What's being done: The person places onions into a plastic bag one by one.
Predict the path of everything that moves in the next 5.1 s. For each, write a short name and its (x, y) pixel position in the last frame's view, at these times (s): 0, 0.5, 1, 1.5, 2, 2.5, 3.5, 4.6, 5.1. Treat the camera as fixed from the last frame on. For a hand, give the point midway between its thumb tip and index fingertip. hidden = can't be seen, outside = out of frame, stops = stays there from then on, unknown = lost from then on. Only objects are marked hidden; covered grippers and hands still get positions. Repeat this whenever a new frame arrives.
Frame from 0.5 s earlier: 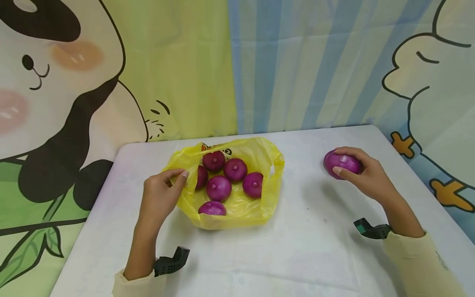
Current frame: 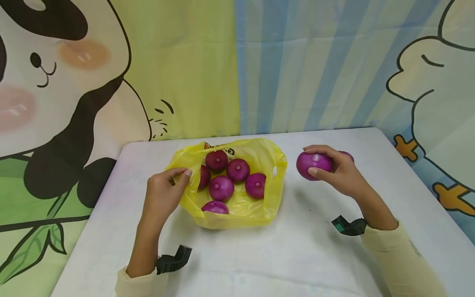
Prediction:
purple onion: (314, 166) (279, 165) (232, 162) (211, 175) (203, 175) (198, 192) stops
right hand: (306, 162) (270, 163) (221, 162) (198, 176) (189, 177) (187, 174) (209, 170) (265, 151) (287, 144)

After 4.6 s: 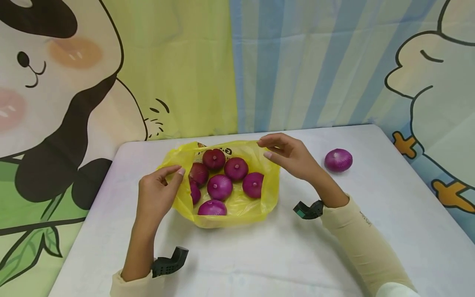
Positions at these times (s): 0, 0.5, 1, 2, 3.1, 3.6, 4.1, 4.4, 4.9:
purple onion: (338, 160) (338, 160) (338, 160) (338, 160) (335, 154) (328, 149) (312, 143) (302, 139) (288, 135)
right hand: (262, 150) (285, 143) (314, 137) (339, 146) (331, 149) (322, 143) (306, 137) (295, 134) (281, 130)

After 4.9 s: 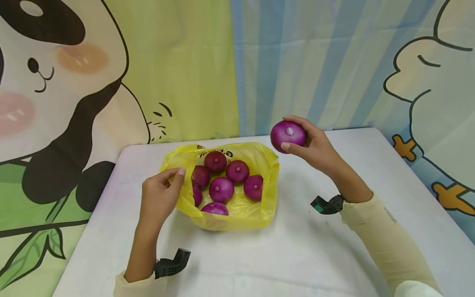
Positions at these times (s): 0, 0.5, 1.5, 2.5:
purple onion: (288, 137) (252, 141) (209, 171) (218, 167)
right hand: (281, 133) (243, 138) (198, 170) (212, 166)

